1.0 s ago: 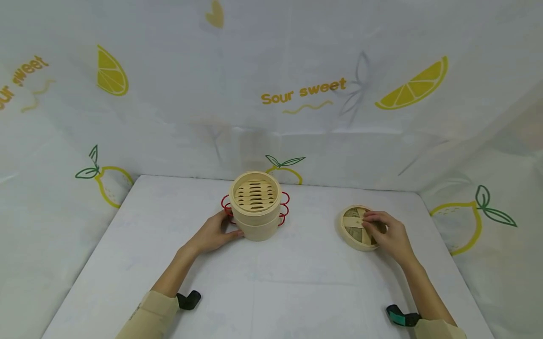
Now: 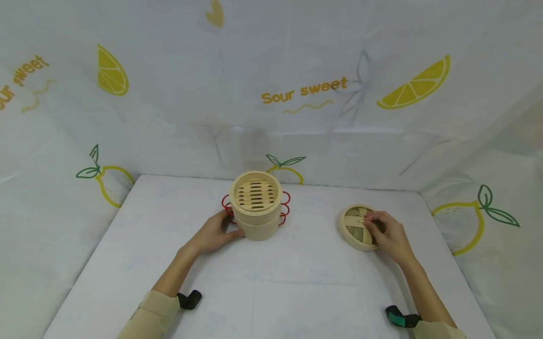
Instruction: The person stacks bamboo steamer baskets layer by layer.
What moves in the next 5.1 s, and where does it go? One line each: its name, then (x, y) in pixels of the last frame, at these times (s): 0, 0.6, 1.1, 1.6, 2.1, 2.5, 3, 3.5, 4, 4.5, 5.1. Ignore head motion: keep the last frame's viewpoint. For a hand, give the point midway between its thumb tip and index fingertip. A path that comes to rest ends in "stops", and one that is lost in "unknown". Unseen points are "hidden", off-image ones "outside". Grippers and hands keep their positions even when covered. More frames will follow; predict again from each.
round woven bamboo steamer lid: (360, 227) (355, 222) (349, 212) (342, 205) (333, 199) (324, 195) (314, 191) (300, 188) (291, 187) (282, 186) (268, 185)
right hand: (374, 224) (370, 218) (365, 209) (357, 202) (348, 196) (339, 192) (329, 188) (316, 185) (306, 183) (296, 183) (281, 181)

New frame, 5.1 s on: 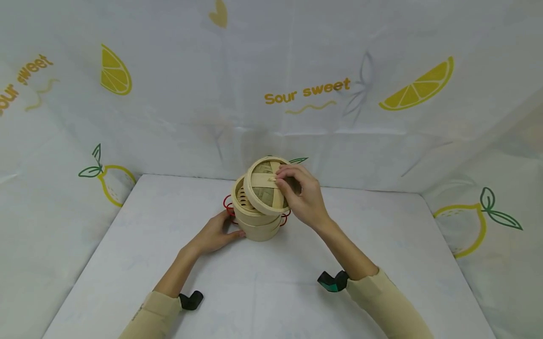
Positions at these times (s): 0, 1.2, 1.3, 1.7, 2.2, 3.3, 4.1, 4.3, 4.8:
round woven bamboo steamer lid: (270, 186) (258, 186) (258, 186) (256, 187) stops
right hand: (283, 181) (267, 181) (267, 181) (265, 180) stops

